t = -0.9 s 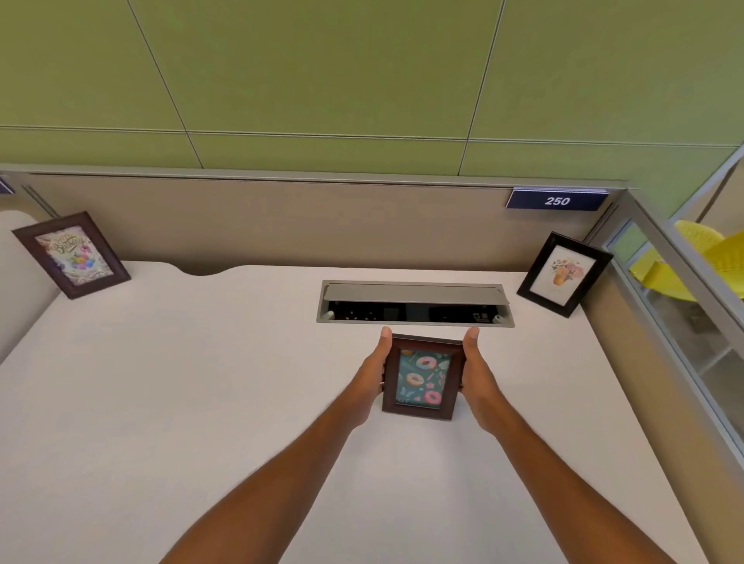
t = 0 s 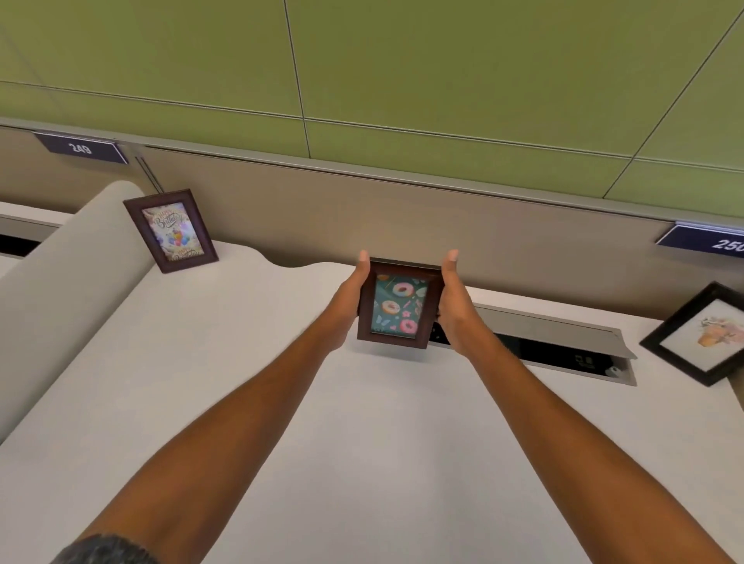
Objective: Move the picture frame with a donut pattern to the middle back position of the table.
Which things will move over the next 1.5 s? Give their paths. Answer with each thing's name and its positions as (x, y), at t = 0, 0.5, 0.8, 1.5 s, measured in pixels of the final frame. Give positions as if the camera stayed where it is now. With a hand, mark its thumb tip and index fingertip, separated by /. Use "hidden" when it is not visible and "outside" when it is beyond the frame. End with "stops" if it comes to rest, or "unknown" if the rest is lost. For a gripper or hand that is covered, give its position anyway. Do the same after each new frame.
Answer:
brown picture frame with donut pattern: (399, 305) (379, 268) stops
left hand: (366, 252)/(392, 267) (347, 227)/(367, 246) (347, 229)/(366, 249) (338, 240)/(351, 260)
right hand: (452, 250)/(408, 272) (419, 217)/(387, 243) (415, 220)/(385, 245) (417, 231)/(393, 250)

